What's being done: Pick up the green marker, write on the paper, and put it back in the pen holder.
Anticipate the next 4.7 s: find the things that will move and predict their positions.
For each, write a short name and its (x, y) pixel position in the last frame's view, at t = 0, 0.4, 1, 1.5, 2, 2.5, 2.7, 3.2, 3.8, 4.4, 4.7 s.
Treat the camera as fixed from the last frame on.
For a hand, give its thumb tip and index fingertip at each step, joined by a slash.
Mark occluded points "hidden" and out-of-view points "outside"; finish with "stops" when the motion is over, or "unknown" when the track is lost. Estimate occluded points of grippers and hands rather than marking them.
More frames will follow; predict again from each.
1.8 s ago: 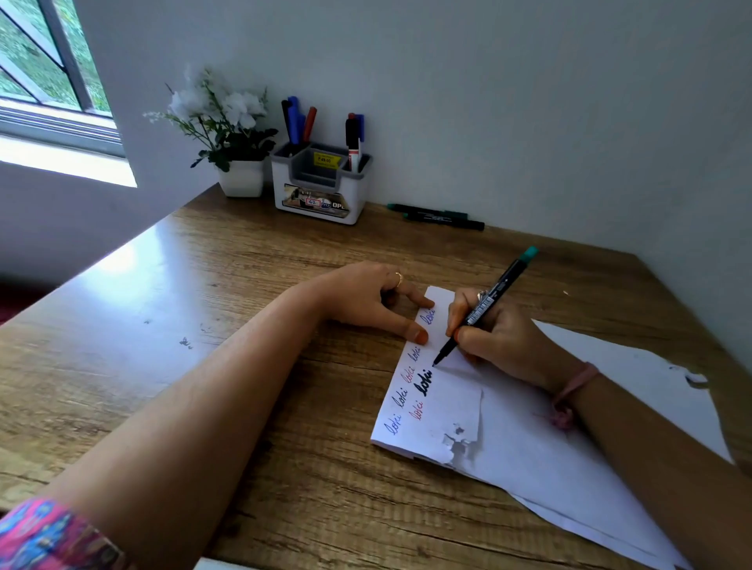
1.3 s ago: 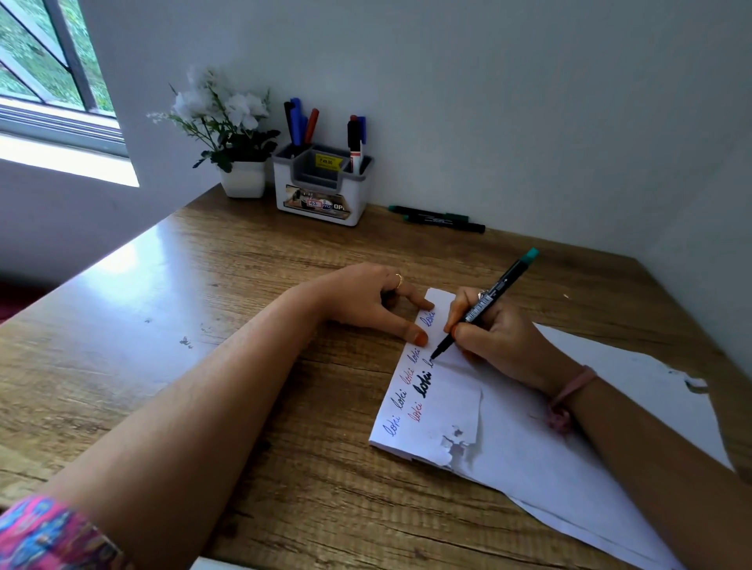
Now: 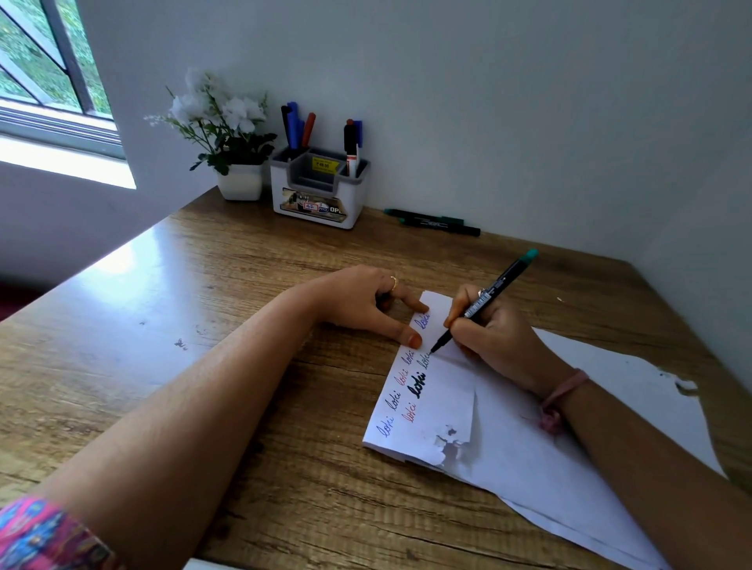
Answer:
green marker: (485, 299) (484, 299) (499, 302) (487, 296) (463, 303) (485, 292) (431, 246) (363, 211) (292, 131) (352, 126) (351, 143)
left hand: (420, 335)/(430, 303) (420, 337)/(429, 303) (396, 295)/(423, 279) (402, 294)/(423, 283) (408, 300)/(425, 291) (431, 288)/(440, 267) (395, 231)/(395, 213) (336, 184)/(330, 170) (268, 106)/(238, 85) (353, 104)/(347, 81) (357, 131)/(353, 110)
right hand: (449, 326)/(453, 325) (442, 324)/(449, 326) (472, 295)/(449, 293) (458, 292)/(464, 287) (436, 315)/(442, 299) (445, 301)/(441, 282) (444, 304)/(446, 297) (442, 311)/(450, 313) (435, 312)/(446, 305) (428, 298)/(445, 302) (428, 295)/(442, 298)

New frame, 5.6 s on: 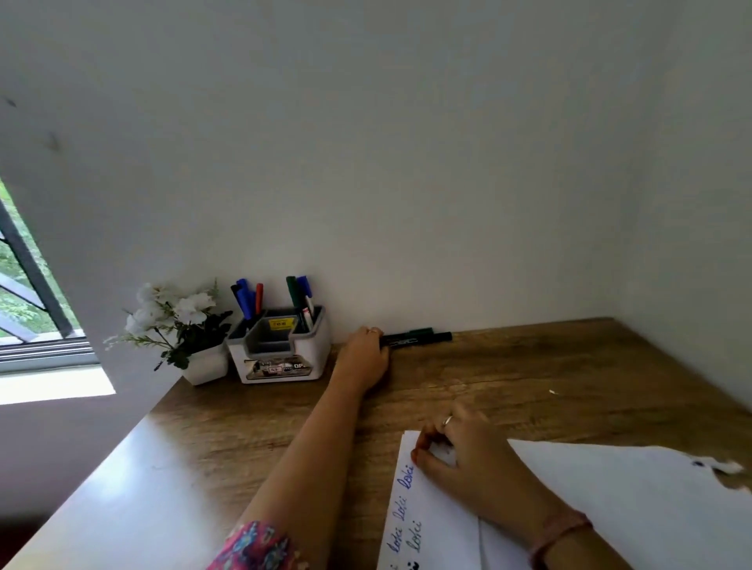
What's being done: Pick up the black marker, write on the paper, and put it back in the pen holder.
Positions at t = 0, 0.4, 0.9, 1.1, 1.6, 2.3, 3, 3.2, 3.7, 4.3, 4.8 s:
black marker: (414, 342) (410, 344) (356, 361) (332, 389) (382, 430) (439, 380) (450, 414) (448, 425) (454, 422) stops
left hand: (387, 342)/(381, 335) (387, 349)/(386, 342) (333, 318)/(329, 310) (302, 338)/(299, 328) (353, 365)/(352, 350) (416, 407)/(434, 443) (413, 475)/(414, 423) (411, 469)/(412, 430) (409, 474)/(409, 429) (411, 475)/(410, 432) (408, 469)/(410, 435)
right hand: (406, 439)/(413, 427) (409, 442)/(414, 429) (414, 443)/(421, 439) (412, 449)/(421, 444) (362, 447)/(363, 434) (408, 396)/(399, 405) (420, 449)/(410, 456) (419, 472)/(415, 471) (429, 472)/(427, 474) (427, 472)/(429, 472) (424, 464)/(424, 465)

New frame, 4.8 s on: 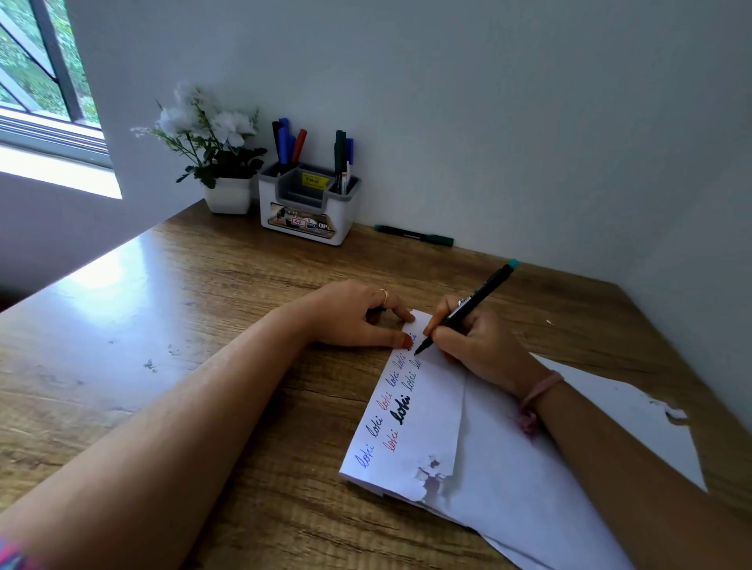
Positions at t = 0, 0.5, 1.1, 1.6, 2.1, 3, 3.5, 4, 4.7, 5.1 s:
black marker: (468, 307) (470, 307) (470, 304) (503, 287) (481, 309) (437, 314) (392, 228) (356, 192) (302, 100) (341, 152)
left hand: (411, 335)/(417, 313) (410, 330)/(417, 314) (409, 332)/(417, 314) (398, 299)/(399, 294) (397, 305)/(409, 292) (406, 322)/(425, 309) (368, 243)/(372, 234) (331, 204)/(323, 196) (292, 75)/(273, 40) (348, 140)/(346, 109)
right hand: (431, 332)/(430, 334) (434, 333)/(435, 335) (431, 330)/(438, 334) (457, 300)/(464, 300) (454, 302)/(455, 298) (421, 328)/(417, 307) (434, 304)/(428, 305) (436, 318)/(437, 341) (429, 305)/(428, 330) (429, 305)/(426, 326)

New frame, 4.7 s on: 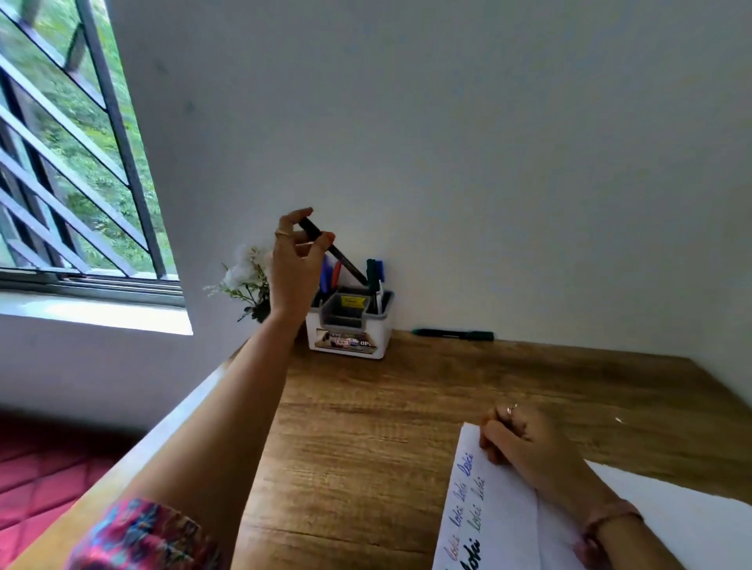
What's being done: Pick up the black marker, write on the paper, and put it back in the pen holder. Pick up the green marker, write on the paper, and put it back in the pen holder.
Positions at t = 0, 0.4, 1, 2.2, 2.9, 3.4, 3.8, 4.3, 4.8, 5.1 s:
black marker: (336, 253) (373, 280) (373, 289) stops
green marker: (452, 334) (452, 334) (452, 334) (394, 356) (481, 388) (492, 384) (539, 366) (541, 402) (523, 395) (520, 407)
left hand: (327, 234)/(309, 212) (378, 268)/(373, 242) (447, 320)/(452, 306) (400, 327)/(394, 323) (468, 388)/(477, 418) (486, 405)/(489, 433) (456, 418)/(451, 423) (467, 473)/(470, 437) (464, 476)/(469, 427) (466, 476)/(474, 429)
right hand: (480, 420)/(483, 448) (480, 420)/(480, 446) (473, 417)/(474, 440) (473, 415)/(475, 434) (464, 400)/(459, 408) (469, 397)/(454, 403) (514, 372)/(501, 373) (494, 421)/(485, 422) (495, 428)/(496, 430) (493, 445)/(493, 447)

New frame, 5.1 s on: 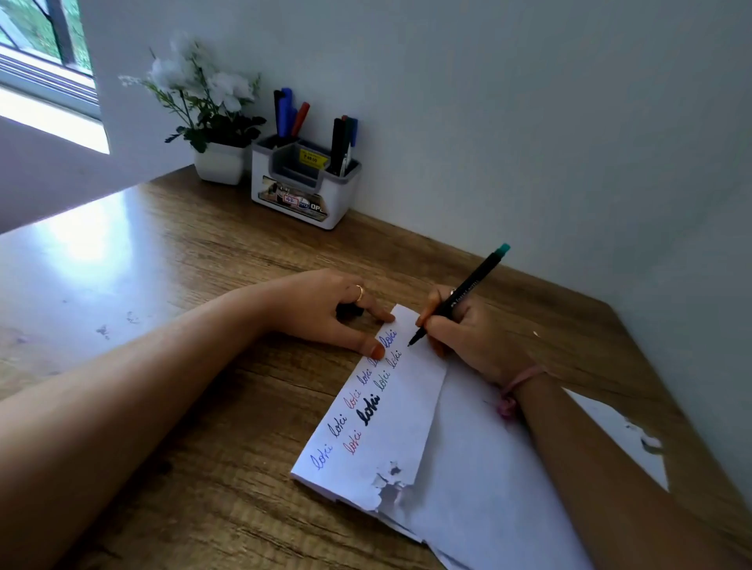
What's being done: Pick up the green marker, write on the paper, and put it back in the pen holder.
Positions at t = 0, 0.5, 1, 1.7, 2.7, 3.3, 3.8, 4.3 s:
green marker: (459, 294) (456, 296) (459, 294) (459, 295) (461, 293) (462, 291) (490, 282) (457, 304)
left hand: (387, 345)/(406, 310) (387, 346)/(405, 312) (387, 346)/(406, 311) (385, 346)/(403, 313) (386, 347)/(405, 313) (387, 348)/(406, 314) (387, 336)/(402, 301) (369, 302)/(367, 298)
right hand: (422, 323)/(421, 324) (420, 322)/(416, 324) (422, 321)/(422, 323) (423, 321)/(422, 323) (422, 323)/(424, 323) (424, 316)/(426, 318) (447, 298)/(449, 300) (435, 299)/(436, 293)

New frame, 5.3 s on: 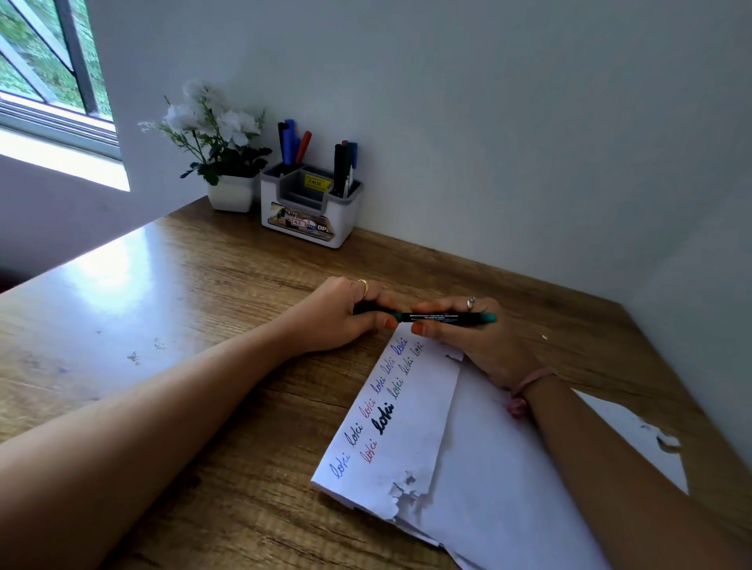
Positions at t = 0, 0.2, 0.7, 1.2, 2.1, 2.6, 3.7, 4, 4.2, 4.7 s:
green marker: (427, 315) (426, 316) (379, 240) (345, 250) (264, 175) (254, 87) (280, 141) stops
left hand: (392, 319)/(402, 312) (395, 319)/(409, 313) (361, 257)/(361, 244) (335, 231)/(331, 231) (247, 142)/(220, 113) (256, 58)/(241, 19) (326, 183)/(327, 154) (380, 387)/(400, 336) (374, 393)/(400, 345) (373, 368)/(386, 340)
right hand: (418, 330)/(413, 308) (416, 330)/(411, 307) (433, 315)/(424, 306) (424, 324)/(423, 332) (431, 322)/(418, 325) (426, 322)/(415, 325) (429, 314)/(414, 317) (429, 309)/(417, 312) (429, 317)/(415, 319) (423, 331)/(417, 330)

